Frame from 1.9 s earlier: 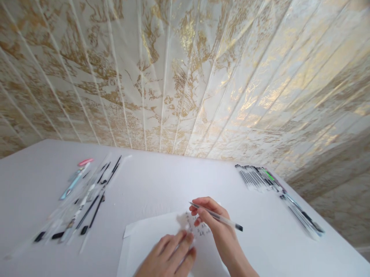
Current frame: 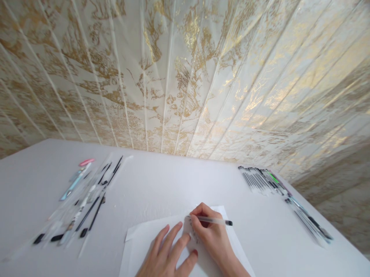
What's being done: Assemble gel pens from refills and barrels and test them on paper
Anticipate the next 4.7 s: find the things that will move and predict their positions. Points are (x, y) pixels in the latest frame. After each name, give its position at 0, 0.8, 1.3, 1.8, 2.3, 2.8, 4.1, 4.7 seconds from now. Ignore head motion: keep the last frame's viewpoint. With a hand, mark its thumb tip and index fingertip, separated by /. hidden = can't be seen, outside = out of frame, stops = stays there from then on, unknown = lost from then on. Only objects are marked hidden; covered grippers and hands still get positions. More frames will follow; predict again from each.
clear gel pen with black end: (211, 220) (211, 221) (215, 215) (213, 217) (212, 218) (212, 218) (211, 216) (202, 228)
clear pen cap: (129, 158) (129, 158) (129, 158) (129, 158) (129, 158) (129, 158) (139, 148) (174, 194)
left hand: (185, 260)/(194, 254) (185, 262)/(195, 254) (187, 263)/(195, 254) (90, 200)/(102, 200) unknown
right hand: (192, 216)/(193, 224) (193, 217)/(195, 225) (196, 210)/(198, 218) (198, 209)/(197, 212) (198, 212)/(195, 212) (198, 214)/(197, 213) (207, 213)/(196, 206) (198, 229)/(195, 230)

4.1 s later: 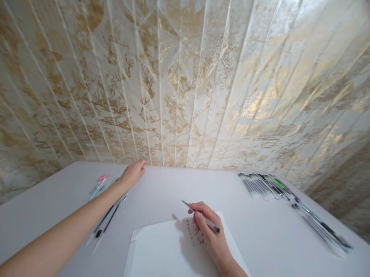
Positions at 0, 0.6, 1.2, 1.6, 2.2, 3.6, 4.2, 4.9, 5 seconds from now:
clear gel pen with black end: (202, 216) (192, 226) (193, 228) (208, 205) hidden hidden hidden hidden hidden
clear pen barrel: hidden (167, 217) (183, 202) (191, 202) (195, 202) (184, 218) (185, 219) (186, 214) (186, 214)
black ink refill: (110, 220) (110, 220) (110, 220) (110, 220) (110, 220) (113, 219) (117, 214) (151, 228) (151, 228)
clear pen cap: (143, 163) (171, 200) (172, 206) (195, 221) hidden hidden hidden hidden hidden
left hand: (153, 169)/(152, 166) (171, 197)/(173, 194) (177, 202)/(177, 206) (192, 214)/(197, 223) (193, 238)/(205, 232) (109, 223)/(106, 226) (111, 220)/(108, 224) (136, 237)/(132, 243) (136, 238)/(132, 244)
right hand: (197, 213)/(189, 208) (190, 228)/(186, 227) (189, 228)/(183, 228) (200, 208)/(201, 216) (300, 218)/(300, 217) (175, 217)/(176, 221) (174, 219)/(175, 223) (185, 209)/(183, 217) (184, 209)/(183, 217)

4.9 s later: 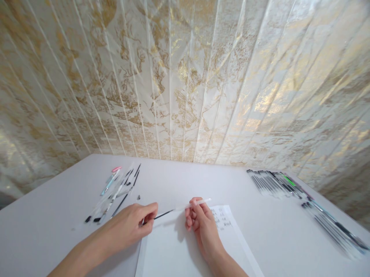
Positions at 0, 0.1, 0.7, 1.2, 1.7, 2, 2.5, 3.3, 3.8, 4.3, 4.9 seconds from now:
clear pen barrel: (195, 204) (195, 204) (195, 209) (192, 204) (195, 208) (195, 208) (196, 208) (184, 207) (177, 210) stops
black ink refill: (162, 215) (162, 215) (195, 209) (194, 204) (194, 208) (194, 208) (195, 208) (186, 207) (179, 210) stops
black pen end plug: (117, 217) (117, 217) (117, 217) (117, 217) (147, 212) (163, 214) (161, 212) (159, 211) (152, 207) (151, 205) (152, 203)
left hand: (150, 221)/(147, 226) (150, 222)/(147, 226) (186, 200)/(188, 191) (114, 217)/(114, 217) (145, 217)/(144, 220) (165, 215)/(162, 216) (163, 211)/(162, 213) (159, 209)/(159, 212) (151, 202)/(152, 210) (150, 203)/(152, 204) (150, 202)/(152, 201)
right hand: (194, 199)/(192, 207) (194, 199)/(192, 207) (188, 206)/(185, 205) (197, 200)/(192, 201) (187, 207)/(185, 209) (186, 207)/(185, 210) (189, 205)/(187, 208) (185, 210)/(186, 202) (187, 211)/(181, 216) (185, 211)/(184, 213) (187, 209)/(186, 208)

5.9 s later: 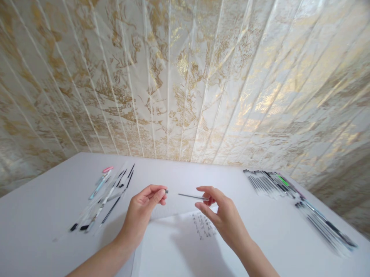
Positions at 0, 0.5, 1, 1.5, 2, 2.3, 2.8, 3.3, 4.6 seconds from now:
clear pen barrel: (191, 196) (188, 203) (199, 206) (210, 220) (210, 219) (211, 219) (211, 220) (212, 220) (210, 216)
black ink refill: (193, 196) (189, 204) hidden hidden hidden hidden hidden hidden hidden
black pen end plug: (166, 192) (164, 196) (204, 191) (228, 221) stops
left hand: (165, 190)/(166, 191) (162, 194)/(163, 196) (167, 202)/(170, 199) (179, 226)/(184, 234) (179, 226)/(181, 236) (178, 225)/(181, 235) (178, 225)/(180, 234) (178, 225)/(180, 234) (116, 179)/(115, 184)
right hand: (199, 199)/(199, 200) (194, 201)/(198, 221) (192, 214)/(192, 220) (196, 217)/(198, 223) (196, 218)/(198, 224) (197, 217)/(199, 224) (196, 218)/(199, 224) (196, 218)/(200, 225) (196, 211)/(197, 216)

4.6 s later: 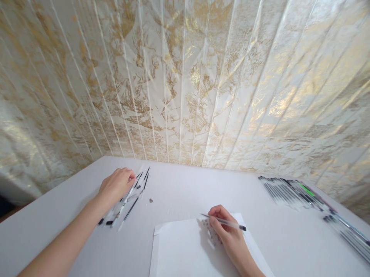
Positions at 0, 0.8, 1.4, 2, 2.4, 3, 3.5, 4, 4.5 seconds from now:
clear pen barrel: (224, 222) (230, 220) (220, 249) (209, 250) (210, 255) (328, 254) hidden hidden hidden
black pen end plug: (243, 228) (257, 223) outside hidden hidden hidden hidden hidden hidden
clear pen cap: (135, 176) (189, 217) (184, 216) (189, 225) (191, 232) (317, 240) hidden hidden hidden
white paper with handwriting: (202, 251) (202, 251) (202, 251) (202, 251) (202, 251) (203, 246) (204, 243) (206, 238) (206, 238)
left hand: (135, 180)/(134, 185) (184, 217)/(184, 216) (182, 210)/(180, 211) (187, 216)/(184, 219) (191, 222)/(193, 232) unknown
right hand: (210, 215)/(211, 220) (214, 215)/(209, 218) (209, 240)/(198, 240) (202, 241)/(190, 244) (194, 245)/(187, 242) (321, 251)/(328, 262) (337, 241)/(332, 237) (196, 215)/(194, 220) (189, 222)/(190, 240)

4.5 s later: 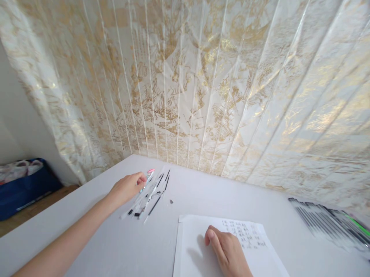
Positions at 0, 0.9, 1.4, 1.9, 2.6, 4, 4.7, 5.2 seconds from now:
clear pen barrel: hidden hidden (160, 174) (181, 178) (227, 214) (224, 239) (226, 241) (224, 245)
black ink refill: (167, 175) (167, 175) (167, 175) (167, 175) (167, 175) (201, 216) (197, 219) (195, 220)
left hand: (145, 184)/(145, 186) (174, 192)/(177, 199) (158, 181)/(155, 178) (177, 190)/(171, 197) (182, 218)/(184, 220) (198, 232)/(198, 237) (195, 215)/(194, 213) (195, 209)/(193, 218)
right hand: (210, 229)/(209, 249) outside/(121, 252) (204, 237)/(194, 237) (200, 226)/(194, 228) (218, 210)/(214, 218) (207, 222)/(203, 229) (206, 224)/(208, 236) (206, 224)/(207, 234)

